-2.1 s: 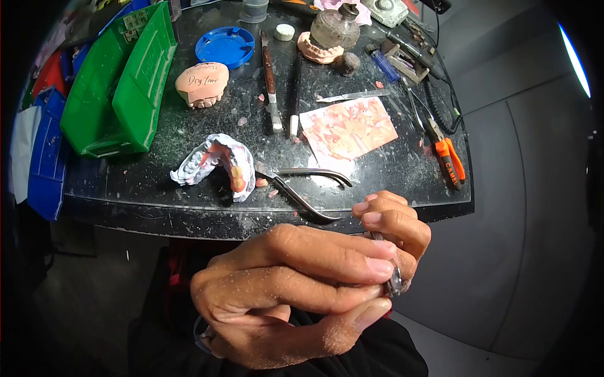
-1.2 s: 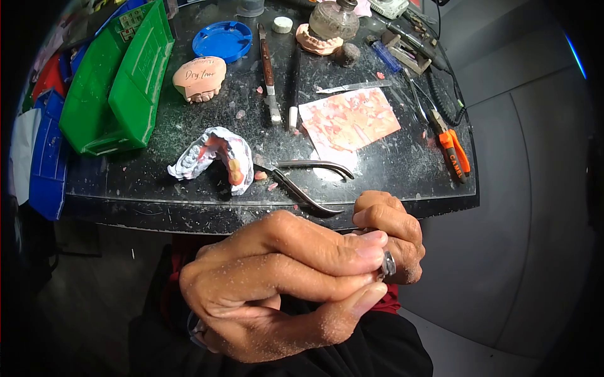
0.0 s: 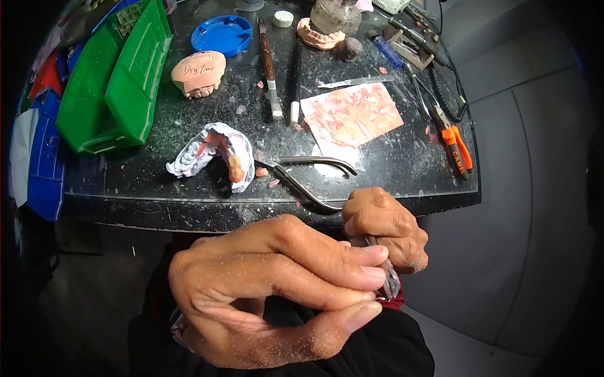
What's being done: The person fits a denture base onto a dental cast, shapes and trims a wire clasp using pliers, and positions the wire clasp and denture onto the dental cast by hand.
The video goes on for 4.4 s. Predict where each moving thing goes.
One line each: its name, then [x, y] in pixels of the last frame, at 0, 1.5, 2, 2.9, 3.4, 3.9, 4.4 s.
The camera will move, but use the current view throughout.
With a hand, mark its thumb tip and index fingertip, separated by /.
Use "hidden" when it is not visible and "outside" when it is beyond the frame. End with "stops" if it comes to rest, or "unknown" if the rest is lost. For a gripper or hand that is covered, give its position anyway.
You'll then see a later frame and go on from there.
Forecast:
steel wire-bending pliers: [388, 277] [385, 229] [469, 170] [369, 298] [368, 301] [368, 300] [395, 159]
small bent wire clasp: [379, 299] [349, 269] [323, 263] [355, 311] [355, 316] [356, 313] [327, 265]
left hand: [353, 304]/[333, 304] [326, 282]/[306, 281] [297, 280]/[285, 275] [325, 314]/[321, 307] [325, 321]/[319, 313] [330, 320]/[321, 313] [305, 284]/[287, 283]
right hand: [371, 276]/[359, 242] [384, 237]/[374, 216] [479, 157]/[468, 161] [348, 300]/[361, 261] [346, 301]/[353, 262] [348, 301]/[351, 261] [391, 170]/[404, 167]

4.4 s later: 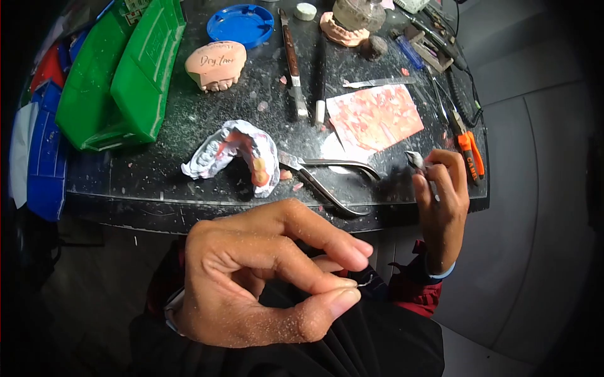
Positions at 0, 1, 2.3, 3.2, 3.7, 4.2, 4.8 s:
steel wire-bending pliers: [420, 167] [390, 161] stops
orange-handled wire cutters: [468, 147] [435, 270] [395, 298] [457, 162] [449, 147] stops
small bent wire clasp: [366, 282] [372, 310] [383, 310] [362, 262] [361, 249] [297, 229] [287, 225]
left hand: [342, 301]/[325, 301] [349, 319]/[347, 318] [364, 320]/[365, 318] [336, 272]/[338, 265] [344, 260]/[345, 251] [302, 244]/[302, 234] [250, 242]/[234, 215]
right hand: [413, 177]/[427, 174] [414, 301]/[398, 272] [371, 305]/[373, 289] [450, 173]/[468, 177] [362, 275]/[370, 234] [301, 268]/[333, 224] [276, 237]/[318, 223]

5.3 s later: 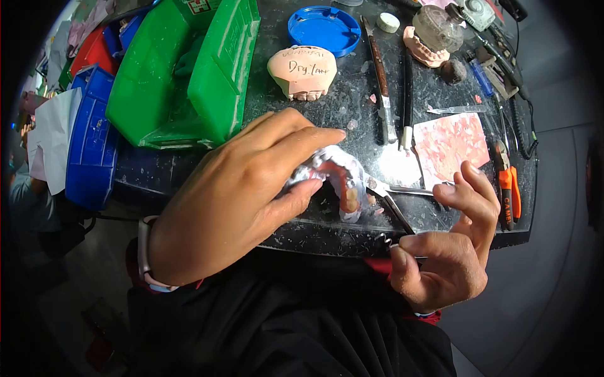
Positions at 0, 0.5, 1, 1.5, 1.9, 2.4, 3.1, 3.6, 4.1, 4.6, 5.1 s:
small bent wire clasp: [389, 243] [387, 222] hidden hidden hidden hidden hidden hidden hidden hidden hidden
pale blue-white dental cast: [332, 172] [350, 200] [362, 222] [348, 212] [340, 207] [341, 217] [363, 240] [357, 239] [351, 233] [356, 236] [361, 243]
pink partial denture base with teeth: [349, 196] [383, 211] [385, 235] [370, 219] [357, 226] [368, 214] hidden hidden [368, 250] [369, 252] [370, 255]
left hand: [305, 184]/[333, 140] [334, 244]/[325, 168] [346, 268]/[364, 225] [348, 269]/[343, 203] [351, 270]/[338, 195] [349, 284]/[332, 211] [352, 296]/[350, 236] [354, 296]/[360, 238] [348, 289]/[353, 233] [355, 294]/[358, 239] [355, 291]/[353, 244]
right hand: [387, 251]/[411, 239] [393, 229]/[420, 209] [389, 244]/[406, 226] [367, 236]/[399, 212] [366, 230]/[392, 200] [364, 226]/[386, 196] [375, 259]/[375, 241] [365, 263]/[382, 235] [368, 255]/[396, 236] [364, 262]/[368, 236] [365, 270]/[377, 247]

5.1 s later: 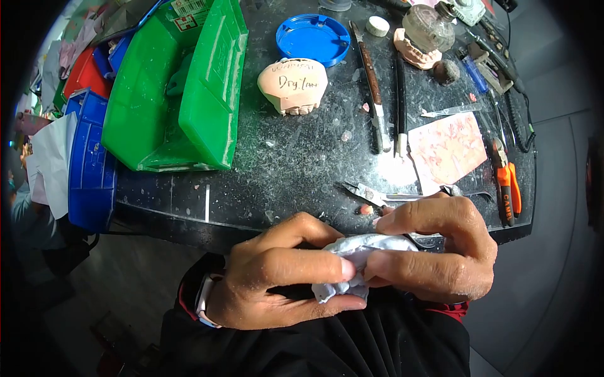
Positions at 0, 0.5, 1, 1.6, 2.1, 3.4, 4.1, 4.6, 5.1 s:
pale blue-white dental cast: [359, 256] [352, 258] [355, 256] [359, 243] [362, 246] [359, 253] [349, 258] [349, 257] [355, 254]
pink partial denture base with teeth: [368, 267] [369, 270] [372, 263] [376, 255] hidden [383, 269] hidden hidden hidden
left hand: [356, 302]/[349, 262] [356, 307]/[348, 267] [355, 302]/[345, 272] [349, 301]/[345, 257] [347, 300]/[332, 263] [342, 296]/[338, 267] [342, 295]/[313, 234] [346, 288]/[326, 236] [341, 289]/[346, 268]
right hand: [363, 282]/[372, 264] [377, 272]/[384, 260] [368, 285]/[367, 273] [372, 264]/[373, 247] [367, 263]/[361, 256] [364, 279]/[396, 246] [369, 283]/[368, 262] [365, 270]/[365, 261] [356, 282]/[372, 265]

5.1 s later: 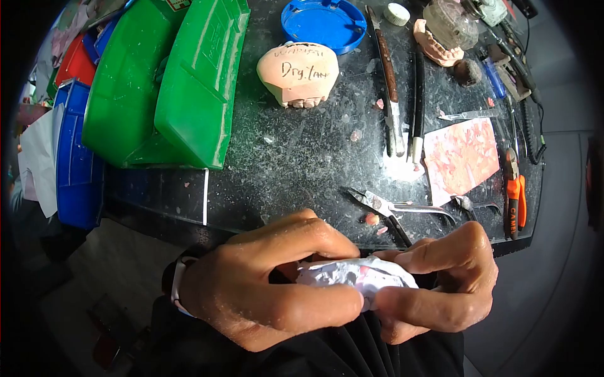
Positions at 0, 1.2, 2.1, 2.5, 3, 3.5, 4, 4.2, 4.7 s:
pale blue-white dental cast: [359, 279] [363, 280] [350, 285] [353, 284] [354, 287] [350, 282] [353, 280] [352, 280] [345, 271]
pink partial denture base with teeth: hidden hidden [381, 305] [380, 304] [378, 303] [376, 302] [380, 296] [380, 296] [380, 290]
left hand: [340, 313]/[349, 302] [345, 320]/[351, 285] [338, 313]/[347, 305] [341, 323]/[341, 305] [339, 322]/[341, 302] [343, 320]/[335, 293] [348, 309]/[334, 292] [346, 312]/[332, 290] [335, 307]/[301, 234]
right hand: [356, 304]/[377, 297] [361, 313]/[376, 289] [361, 320]/[383, 283] [361, 323]/[371, 294] [356, 321]/[370, 292] [353, 316]/[383, 281] [358, 315]/[374, 255] [353, 312]/[375, 253] [353, 309]/[388, 243]

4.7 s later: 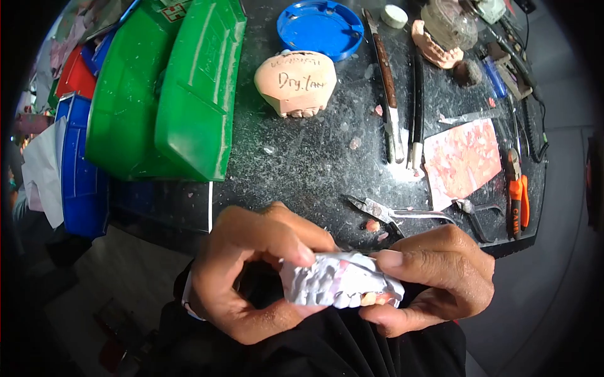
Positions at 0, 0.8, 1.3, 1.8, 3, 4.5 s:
small bent wire clasp: hidden [378, 278] [384, 281] hidden [381, 306] [376, 292]
pale blue-white dental cast: [342, 280] [342, 262] [346, 266] [340, 265] [350, 281] [332, 278]
pink partial denture base with teeth: [375, 299] [362, 311] [373, 315] [369, 316] [368, 336] [356, 331]
left hand: [332, 314]/[298, 247] [331, 295]/[316, 169] [344, 317]/[353, 213] [336, 310]/[355, 212] [349, 345]/[360, 245] [331, 335]/[349, 247]
right hand: [351, 315]/[382, 254] [336, 348]/[404, 283] [338, 338]/[389, 298] [338, 339]/[380, 299] [339, 366]/[387, 318] [330, 349]/[372, 302]

